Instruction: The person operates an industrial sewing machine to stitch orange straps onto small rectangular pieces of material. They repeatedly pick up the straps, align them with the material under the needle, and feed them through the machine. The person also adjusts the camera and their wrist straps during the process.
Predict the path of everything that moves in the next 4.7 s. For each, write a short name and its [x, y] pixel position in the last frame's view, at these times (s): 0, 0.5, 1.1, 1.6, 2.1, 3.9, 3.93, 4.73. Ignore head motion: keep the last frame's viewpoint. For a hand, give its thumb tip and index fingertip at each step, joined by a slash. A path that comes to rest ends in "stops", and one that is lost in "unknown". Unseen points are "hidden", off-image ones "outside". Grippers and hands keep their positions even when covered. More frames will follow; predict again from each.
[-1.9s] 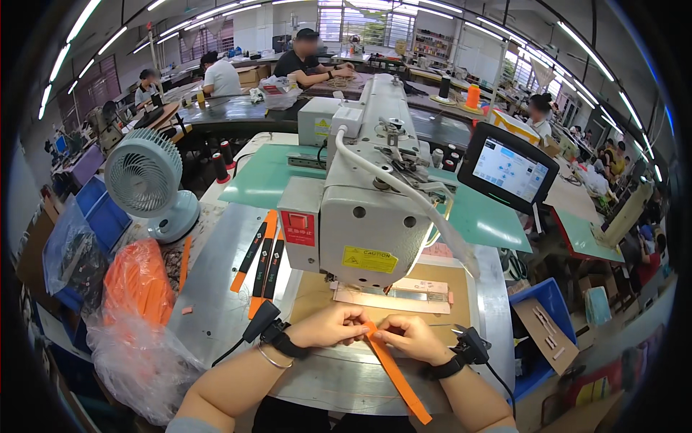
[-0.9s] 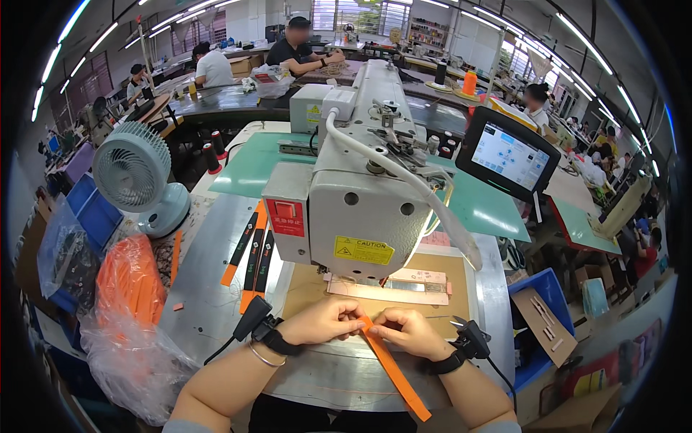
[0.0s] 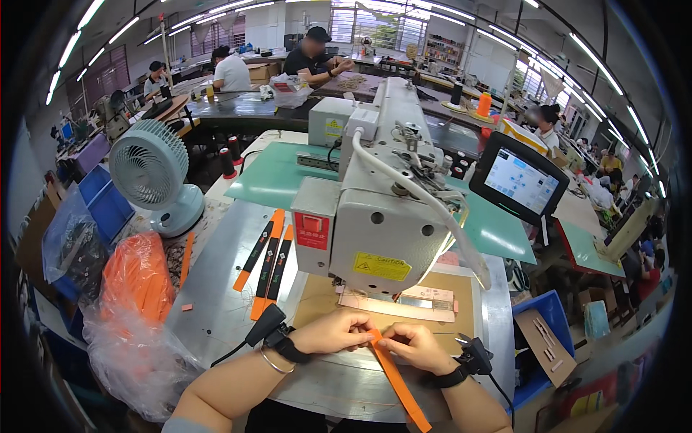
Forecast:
long orange strap: [397, 382] [396, 383] [397, 384] [398, 382] [396, 382] [420, 353] [418, 353] [399, 377]
left hand: [374, 337]/[372, 339] [375, 337]/[372, 339] [374, 338]/[372, 339] [376, 336]/[375, 338] [374, 338]/[371, 341] [365, 331]/[362, 332] [369, 331]/[365, 331] [374, 322]/[376, 325]
right hand: [383, 342]/[382, 343] [383, 343]/[383, 343] [383, 343]/[384, 343] [384, 342]/[386, 342] [382, 344]/[385, 344] [415, 310]/[412, 310] [416, 311]/[413, 312] [389, 340]/[389, 339]

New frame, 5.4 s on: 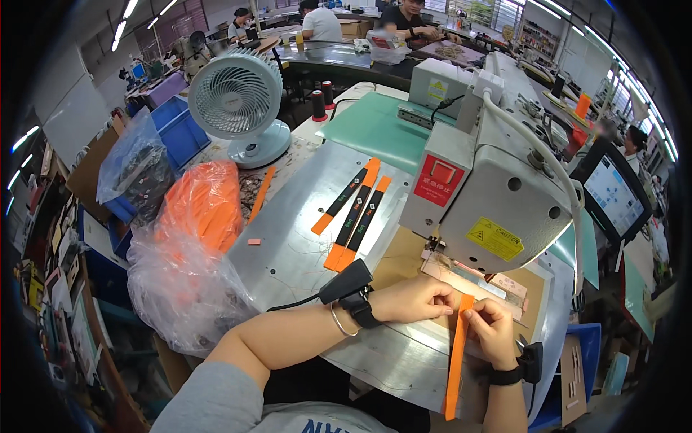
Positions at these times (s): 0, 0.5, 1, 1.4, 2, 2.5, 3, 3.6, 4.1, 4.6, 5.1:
long orange strap: [457, 357] [464, 340] [466, 337] [467, 348] [469, 336] stops
left hand: [450, 312]/[447, 309] [453, 299]/[452, 305] [416, 267]/[420, 279] [427, 255]/[434, 268] [429, 250]/[437, 261] [436, 261]/[443, 266] [443, 272]/[446, 273] [448, 277]/[443, 277] [438, 263]/[444, 273] [436, 250]/[450, 261] [450, 270]/[459, 277]
right hand: [468, 311]/[468, 317] [485, 296]/[487, 299] [486, 295]/[489, 289] [449, 325]/[453, 320] [377, 353]/[389, 335] [369, 367]/[381, 356] [373, 354]/[380, 359] [379, 355]/[387, 373] [379, 359]/[383, 362] [388, 356]/[387, 339] [372, 367]/[373, 344]

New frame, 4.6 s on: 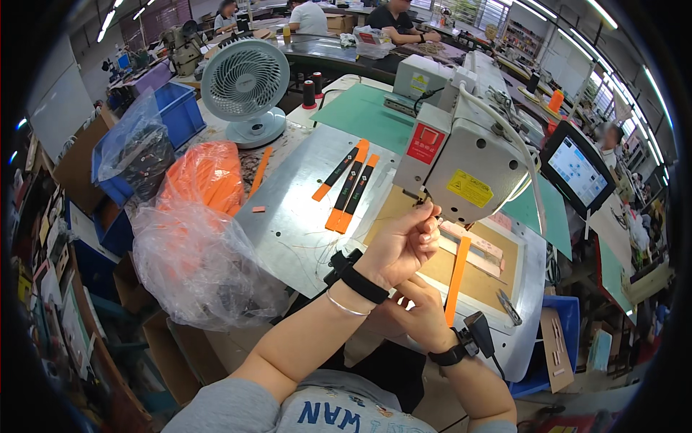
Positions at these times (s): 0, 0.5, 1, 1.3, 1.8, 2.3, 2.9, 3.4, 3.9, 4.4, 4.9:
left hand: [424, 203]/[436, 212] [437, 215]/[444, 222] [440, 221]/[456, 235] [455, 242]/[469, 254] [455, 256]/[451, 252] [429, 231]/[426, 231] [397, 223]/[393, 226] [401, 230]/[398, 225] [401, 224]/[403, 229] [382, 199]/[388, 212] [369, 187]/[378, 200]
right hand: [387, 304]/[385, 288] [374, 314]/[373, 292] [379, 308]/[381, 267] [381, 321]/[371, 279] [384, 333]/[378, 304] [366, 324]/[368, 297] [388, 309]/[391, 281] [378, 318]/[377, 288] [373, 314]/[372, 282] [375, 309]/[377, 290] [370, 298]/[366, 293]

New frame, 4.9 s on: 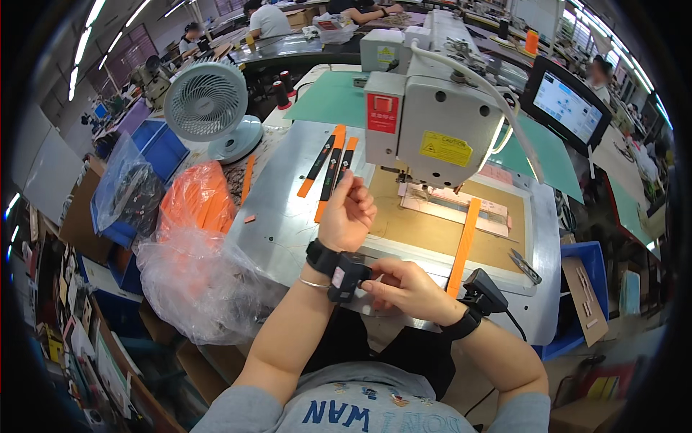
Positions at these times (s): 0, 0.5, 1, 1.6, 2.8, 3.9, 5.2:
left hand: [346, 172]/[358, 183] [272, 161]/[289, 168] [361, 175]/[384, 200] [360, 184]/[385, 211] [465, 274]/[464, 260] [453, 276]/[451, 275] [475, 283]/[482, 258]
right hand: [369, 285]/[366, 280] [383, 273]/[367, 278] [366, 270]/[353, 279] [349, 260]/[335, 253] [428, 206]/[431, 207] [450, 191]/[453, 196] [523, 177]/[511, 196]

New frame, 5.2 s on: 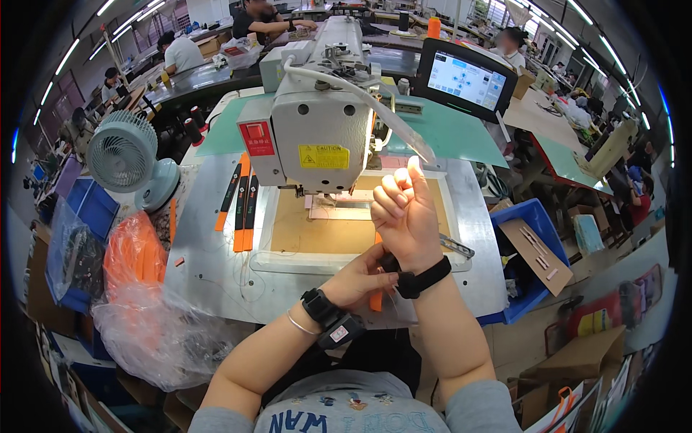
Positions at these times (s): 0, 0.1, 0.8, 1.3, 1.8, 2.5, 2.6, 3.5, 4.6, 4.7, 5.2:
left hand: [397, 275]/[402, 249] [396, 275]/[399, 252] [404, 280]/[403, 262] [398, 278]/[403, 261] [399, 276]/[405, 256] [357, 243]/[359, 240] [381, 260]/[382, 250] [382, 290]/[397, 272] [384, 272]/[396, 265] [376, 276]/[390, 271] [359, 280]/[377, 284]
right hand: [419, 162]/[407, 184] [412, 164]/[400, 189] [416, 168]/[410, 188] [426, 169]/[418, 190] [430, 168]/[430, 190] [433, 180]/[430, 194] [436, 174]/[431, 191] [423, 166]/[413, 193] [348, 212]/[322, 259] [326, 228]/[304, 275] [319, 239]/[299, 291]

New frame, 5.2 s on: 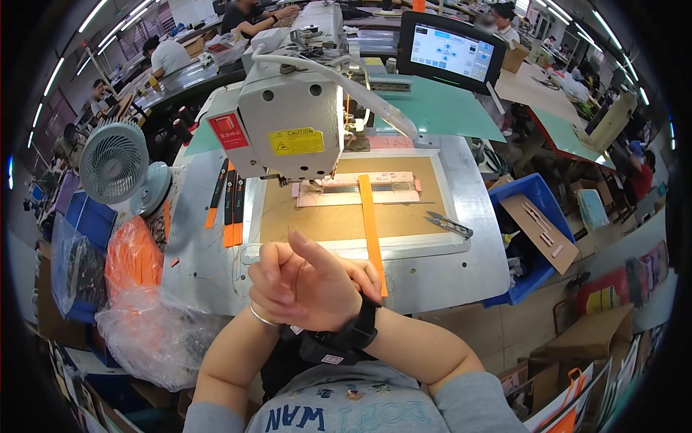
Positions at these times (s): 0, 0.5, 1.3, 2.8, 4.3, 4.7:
left hand: [347, 268]/[367, 270] [285, 206]/[299, 208] [283, 199]/[287, 203] [288, 206]/[289, 203] [303, 209]/[300, 187] [302, 208]/[306, 197]
right hand: [299, 227]/[279, 283] [454, 143]/[445, 164] [420, 163]/[419, 179] [385, 181]/[385, 186] stops

